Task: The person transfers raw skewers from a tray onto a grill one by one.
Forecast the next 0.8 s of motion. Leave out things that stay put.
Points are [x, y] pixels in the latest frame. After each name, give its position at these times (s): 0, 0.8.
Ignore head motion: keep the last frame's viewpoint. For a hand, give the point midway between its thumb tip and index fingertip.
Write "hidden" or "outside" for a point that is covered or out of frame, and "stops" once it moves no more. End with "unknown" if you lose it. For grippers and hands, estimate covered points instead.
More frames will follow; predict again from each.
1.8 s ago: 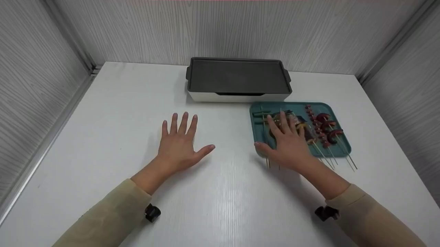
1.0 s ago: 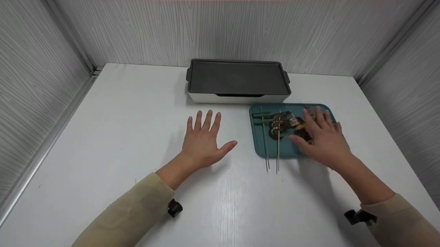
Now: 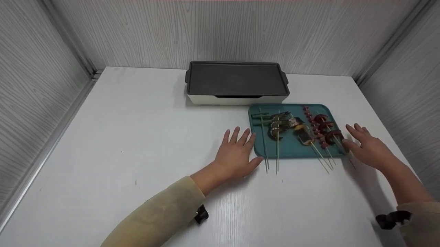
right hand: [342, 130] [339, 138]

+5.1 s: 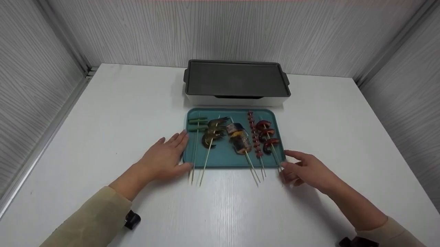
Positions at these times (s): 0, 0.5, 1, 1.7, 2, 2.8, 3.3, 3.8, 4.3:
dark red octopus tentacle skewer: [267, 137] [268, 138] [268, 138] [271, 134] [274, 130] [284, 99] [282, 82] [278, 77] [276, 80]
right hand: [279, 154] [275, 164] [274, 166] [276, 165] [279, 162] [287, 131] [282, 111] [277, 102] [274, 98]

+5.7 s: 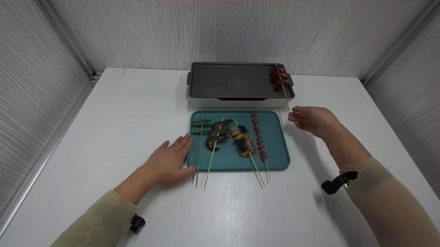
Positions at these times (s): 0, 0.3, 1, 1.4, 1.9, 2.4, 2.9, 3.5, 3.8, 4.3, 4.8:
skewer of small red meat pieces: [258, 137] [258, 137] [258, 137] [258, 137] [259, 138] [259, 137] [261, 136] [265, 132] [268, 126] [270, 111] [271, 94]
right hand: [289, 107] [289, 124] [274, 169] [269, 171] [265, 172] [264, 170] [267, 166] [271, 164] [275, 160] [275, 148] [274, 128]

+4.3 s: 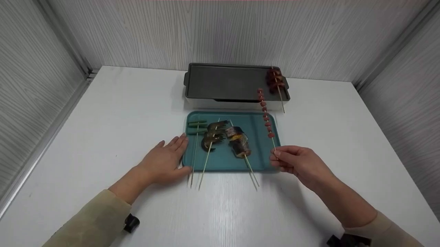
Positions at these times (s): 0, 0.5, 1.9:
skewer of small red meat pieces: [265, 113] [267, 96] [265, 80]
right hand: [270, 150] [269, 130] [265, 103]

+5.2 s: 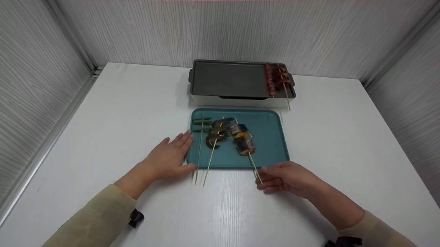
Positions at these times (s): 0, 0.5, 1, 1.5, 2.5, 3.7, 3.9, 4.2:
fish chunk skewer: [243, 139] [243, 139] [242, 139] [243, 138] [254, 130] [260, 74] stops
right hand: [257, 170] [252, 171] [251, 173] [253, 171] [266, 162] [262, 100] [260, 97] [258, 95]

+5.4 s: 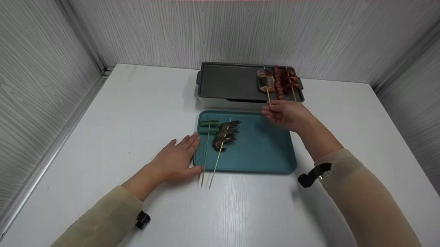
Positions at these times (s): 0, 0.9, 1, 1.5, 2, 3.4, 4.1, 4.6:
right hand: [266, 100] [268, 128] [267, 133] [242, 163] [223, 162] [215, 167] [228, 169] [237, 167]

